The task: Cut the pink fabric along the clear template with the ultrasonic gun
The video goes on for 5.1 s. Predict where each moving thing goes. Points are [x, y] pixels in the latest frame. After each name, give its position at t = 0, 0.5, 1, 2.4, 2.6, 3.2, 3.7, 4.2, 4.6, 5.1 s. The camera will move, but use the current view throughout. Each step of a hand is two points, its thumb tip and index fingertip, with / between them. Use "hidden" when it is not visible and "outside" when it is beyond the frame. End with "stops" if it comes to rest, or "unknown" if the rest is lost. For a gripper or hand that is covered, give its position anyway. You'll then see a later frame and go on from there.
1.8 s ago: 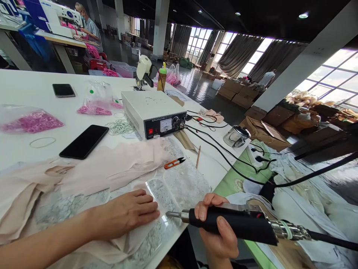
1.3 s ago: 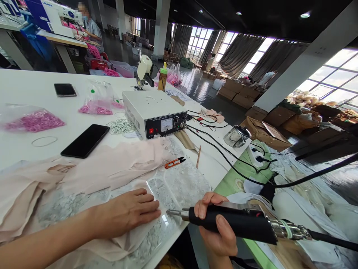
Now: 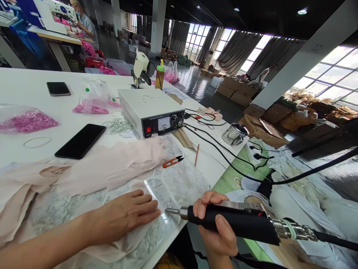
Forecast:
black ultrasonic cutting gun: [234, 222] [231, 220] [231, 221] [228, 221] [229, 220] [225, 217] [227, 219] [222, 218] [222, 218] [215, 212]
sheer pale pink fabric piece: [119, 239] [120, 239] [119, 239] [121, 238] [121, 237] [119, 237] [123, 241] [119, 230] stops
left hand: [141, 218]/[163, 215] [139, 217]/[163, 213] [138, 219]/[162, 212] [140, 218]/[161, 213] [139, 217]/[162, 213] [140, 221]/[161, 213] [141, 222]/[159, 214] [143, 225]/[159, 214] stops
right hand: [220, 214]/[213, 205] [217, 215]/[211, 204] [218, 214]/[210, 203] [212, 214]/[206, 207] [214, 213]/[208, 205] [210, 210]/[204, 204] [211, 209]/[204, 205] [210, 208]/[203, 204] [210, 210]/[203, 204] [201, 204]/[196, 198]

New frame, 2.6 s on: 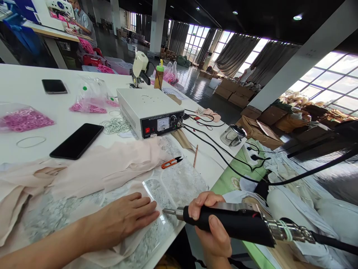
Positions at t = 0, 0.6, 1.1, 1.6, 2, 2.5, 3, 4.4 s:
black ultrasonic cutting gun: [229, 223] [225, 220] [227, 221] [222, 221] [222, 221] [215, 214] [226, 222] [227, 225]
sheer pale pink fabric piece: [119, 241] [117, 240] [121, 244] [117, 233] [117, 233] [117, 231] [118, 232] [120, 237]
left hand: [137, 220]/[160, 215] [138, 223]/[160, 215] [139, 225]/[158, 216] [141, 228]/[157, 216] [141, 228]/[157, 216] [141, 227]/[158, 215] [143, 236]/[160, 220] [123, 231]/[152, 216]
right hand: [214, 216]/[208, 207] [210, 213]/[204, 206] [211, 211]/[204, 207] [210, 211]/[203, 207] [210, 212]/[203, 206] [201, 206]/[196, 200] [210, 217]/[204, 210] [210, 216]/[204, 210]

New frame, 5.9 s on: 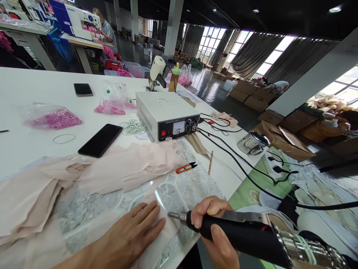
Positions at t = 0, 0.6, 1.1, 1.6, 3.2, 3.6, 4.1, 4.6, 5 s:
black ultrasonic cutting gun: [237, 235] [238, 236] [243, 232] [228, 222] hidden outside outside outside [250, 257]
sheer pale pink fabric piece: [137, 234] [140, 232] [147, 224] [148, 223] [160, 231] [160, 232] [160, 234] [159, 236] [150, 242]
left hand: [148, 235]/[165, 221] [148, 236]/[166, 221] [143, 228]/[166, 220] [146, 228]/[167, 221] [157, 232]/[166, 219] [158, 234]/[164, 218] [165, 223]/[162, 218] stops
right hand: [216, 223]/[210, 218] [212, 224]/[209, 221] [211, 222]/[207, 213] [201, 216]/[200, 205] unknown

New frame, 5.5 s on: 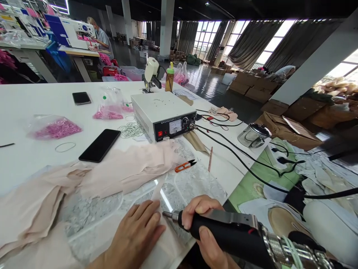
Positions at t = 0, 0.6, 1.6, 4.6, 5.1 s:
black ultrasonic cutting gun: [229, 235] [239, 243] [234, 235] [237, 258] [234, 256]
sheer pale pink fabric piece: [150, 239] [153, 237] [151, 231] [148, 230] [147, 231]
left hand: [163, 221]/[160, 220] [163, 219]/[161, 219] [158, 221]/[161, 219] [157, 210]/[154, 208] [155, 218]/[158, 212]
right hand: [203, 226]/[198, 214] [218, 234]/[211, 221] [208, 224]/[203, 215] [206, 251]/[204, 233] [203, 252]/[201, 235]

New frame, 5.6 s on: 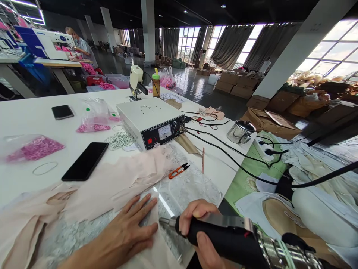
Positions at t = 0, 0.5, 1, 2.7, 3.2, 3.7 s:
black ultrasonic cutting gun: [224, 238] [217, 232] [218, 223] hidden hidden outside
sheer pale pink fabric piece: [143, 247] [142, 247] [140, 248] outside outside outside
left hand: [149, 236]/[155, 228] [149, 238]/[155, 229] [150, 239]/[156, 230] [114, 253]/[119, 235] unknown
right hand: [199, 233]/[196, 219] [190, 228]/[188, 217] [192, 216]/[189, 207] unknown

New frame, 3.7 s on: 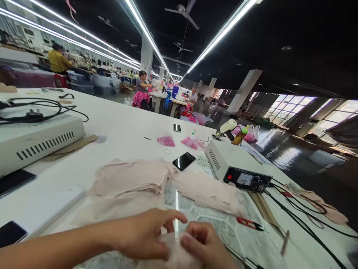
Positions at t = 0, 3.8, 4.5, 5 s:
black ultrasonic cutting gun: [251, 264] outside outside outside
sheer pale pink fabric piece: [175, 253] [189, 229] [193, 240] [200, 229]
left hand: [164, 258]/[185, 232] [183, 244]/[183, 248] [229, 239]/[236, 246] [197, 246]/[224, 264]
right hand: [181, 232]/[184, 246] outside outside outside

